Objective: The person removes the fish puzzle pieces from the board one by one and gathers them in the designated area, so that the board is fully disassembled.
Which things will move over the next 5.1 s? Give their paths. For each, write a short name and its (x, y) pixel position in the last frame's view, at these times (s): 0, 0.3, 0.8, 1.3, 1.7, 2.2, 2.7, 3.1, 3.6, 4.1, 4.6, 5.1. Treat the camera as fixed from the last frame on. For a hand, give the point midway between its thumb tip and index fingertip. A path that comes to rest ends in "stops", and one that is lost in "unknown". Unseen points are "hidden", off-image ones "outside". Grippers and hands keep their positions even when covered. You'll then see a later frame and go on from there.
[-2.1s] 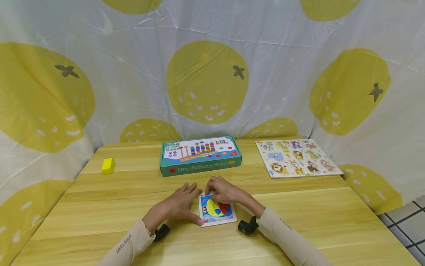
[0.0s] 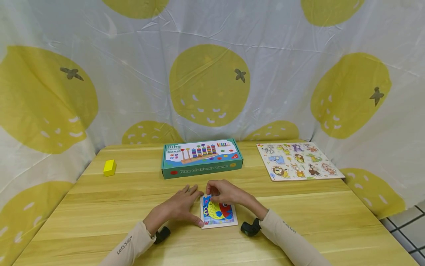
blue and yellow corner puzzle piece: (207, 199) (206, 199) (206, 198) (209, 195) (226, 190) (239, 192) (244, 196) (243, 197) stops
right hand: (204, 199) (203, 199) (203, 197) (206, 193) (223, 187) (236, 189) (241, 194) (240, 194) (240, 195) (240, 195) (240, 195) (234, 192)

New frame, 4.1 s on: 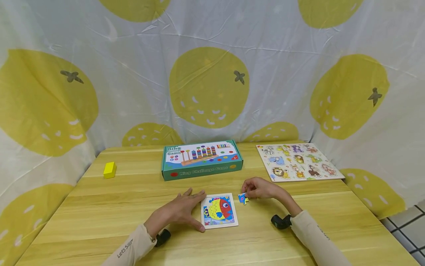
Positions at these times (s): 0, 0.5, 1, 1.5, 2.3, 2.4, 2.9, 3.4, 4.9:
right hand: (240, 196) (240, 196) (235, 193) (213, 197) (210, 205) (210, 205) (210, 205) (212, 204) (213, 201)

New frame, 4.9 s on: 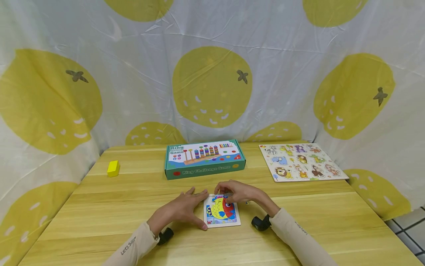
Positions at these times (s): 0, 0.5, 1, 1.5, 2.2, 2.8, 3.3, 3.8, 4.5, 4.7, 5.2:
yellow, red and blue edge puzzle piece: (219, 199) (218, 199) (218, 198) (218, 197) (239, 189) (252, 194) (258, 195) stops
right hand: (216, 200) (215, 200) (215, 199) (215, 197) (238, 190) (252, 194) (257, 196) stops

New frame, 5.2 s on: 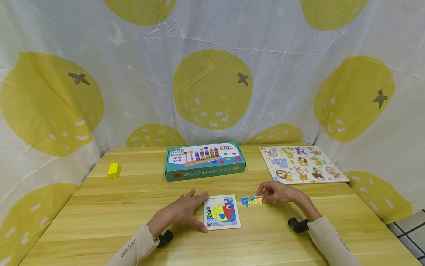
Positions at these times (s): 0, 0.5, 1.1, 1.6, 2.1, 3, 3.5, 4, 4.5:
right hand: (258, 200) (250, 192) (222, 202) (224, 208) (225, 208) (225, 207) (223, 203) (224, 204) (224, 200)

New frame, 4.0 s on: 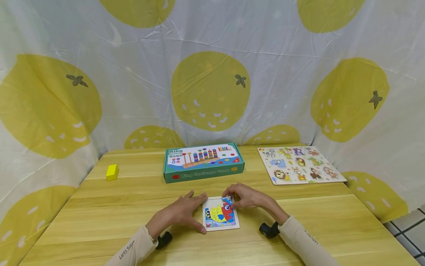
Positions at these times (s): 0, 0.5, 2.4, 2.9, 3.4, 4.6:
blue and red corner puzzle piece with fish eye: (227, 202) (227, 199) (268, 195) (269, 198) stops
right hand: (223, 204) (223, 201) (266, 196) (267, 198) stops

